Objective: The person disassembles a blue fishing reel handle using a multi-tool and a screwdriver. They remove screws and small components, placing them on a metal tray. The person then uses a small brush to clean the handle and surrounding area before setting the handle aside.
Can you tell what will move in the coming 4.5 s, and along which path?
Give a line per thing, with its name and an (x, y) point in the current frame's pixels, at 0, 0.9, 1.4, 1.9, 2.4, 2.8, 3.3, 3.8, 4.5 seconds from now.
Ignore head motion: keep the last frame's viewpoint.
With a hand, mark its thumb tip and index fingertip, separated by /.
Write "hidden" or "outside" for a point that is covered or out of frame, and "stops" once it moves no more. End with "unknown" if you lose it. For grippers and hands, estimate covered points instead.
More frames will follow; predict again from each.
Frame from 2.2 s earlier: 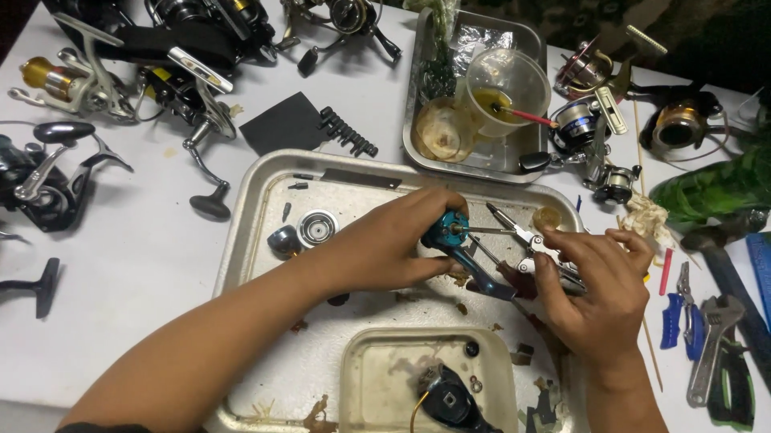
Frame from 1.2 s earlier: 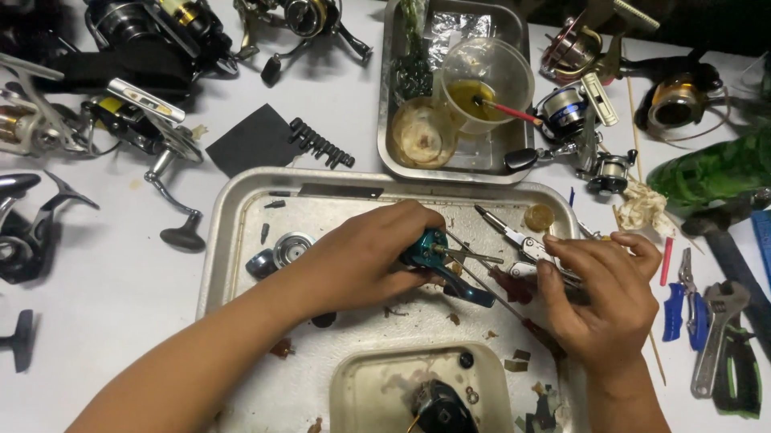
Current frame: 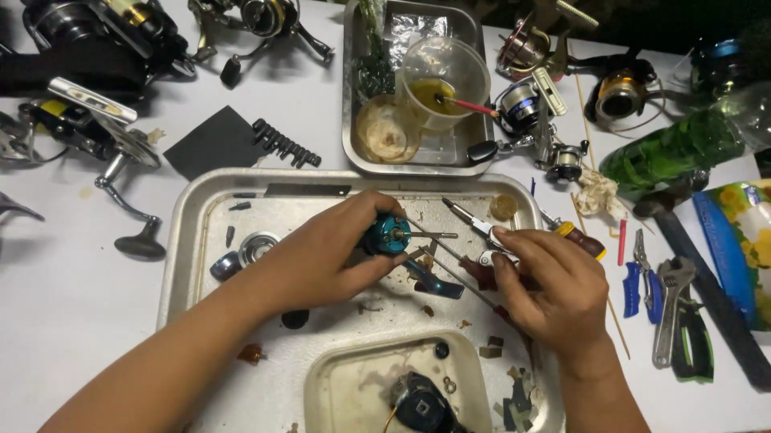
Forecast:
blue fishing reel body: (388, 237) (387, 252) (402, 266) (404, 267) stops
left hand: (397, 261)/(398, 226) (393, 277)/(399, 233) (405, 279)/(419, 252) (410, 280)/(422, 256) (408, 285)/(423, 254) stops
right hand: (498, 253)/(501, 237) (450, 280)/(465, 230) (421, 265)/(433, 258) (428, 260)/(437, 263) (428, 272)/(440, 261) (428, 271)/(439, 261) (434, 263)/(439, 266) stops

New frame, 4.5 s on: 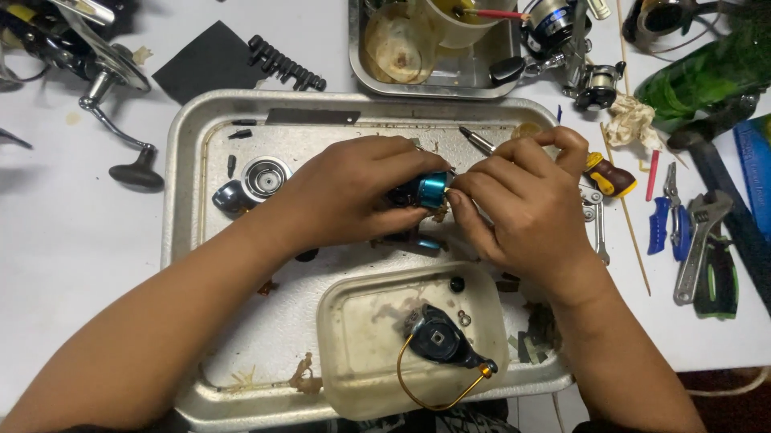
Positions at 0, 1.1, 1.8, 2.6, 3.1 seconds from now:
black sandpaper sheet: (207, 66) (207, 66) (207, 66) (221, 49) (256, 4)
left hand: (424, 211)/(443, 172) (424, 211)/(446, 171) (237, 54)/outside (242, 69)/outside (266, 37)/outside
right hand: (452, 183)/(460, 190) (451, 193)/(466, 187) (466, 186)/(477, 189) (461, 196)/(470, 201) (460, 196)/(471, 200)

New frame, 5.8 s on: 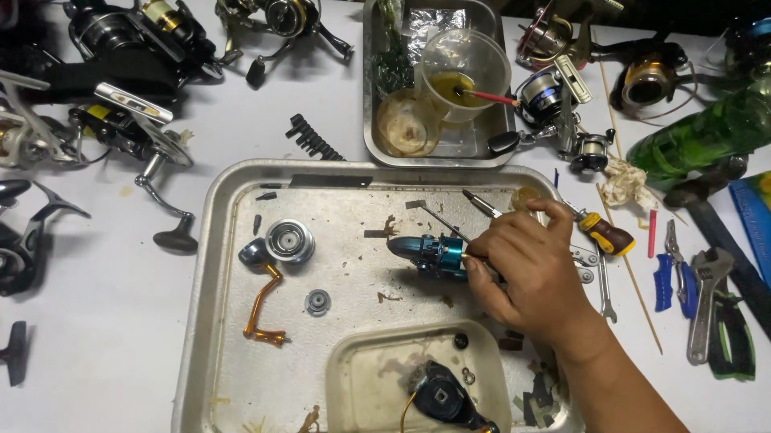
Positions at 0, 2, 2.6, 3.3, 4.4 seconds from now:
blue fishing reel body: (434, 255) (438, 253) (439, 254) (388, 255) (232, 288)
right hand: (468, 260)/(473, 263) (472, 259)/(478, 264) (477, 259)/(481, 261) (496, 265)/(502, 226) (551, 220)/(562, 192)

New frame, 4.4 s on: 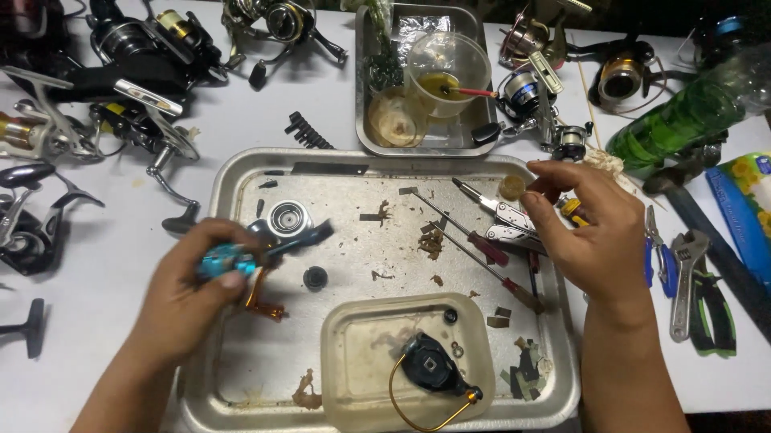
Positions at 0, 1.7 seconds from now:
blue fishing reel body: (231, 261) (208, 233)
left hand: (240, 275)/(252, 252) (196, 240)/(176, 210)
right hand: (523, 195)/(533, 169) (513, 205)/(515, 188)

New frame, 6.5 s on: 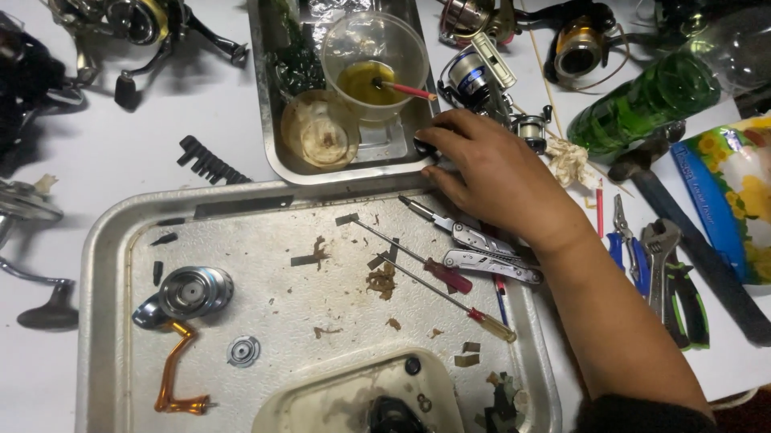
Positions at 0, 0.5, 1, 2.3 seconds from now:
translucent rectangular plastic tub: (359, 402) (359, 402) (359, 402) (361, 384)
right hand: (428, 172)/(422, 132) (429, 172)/(422, 132) (413, 265)/(409, 255) (387, 325)/(378, 313)

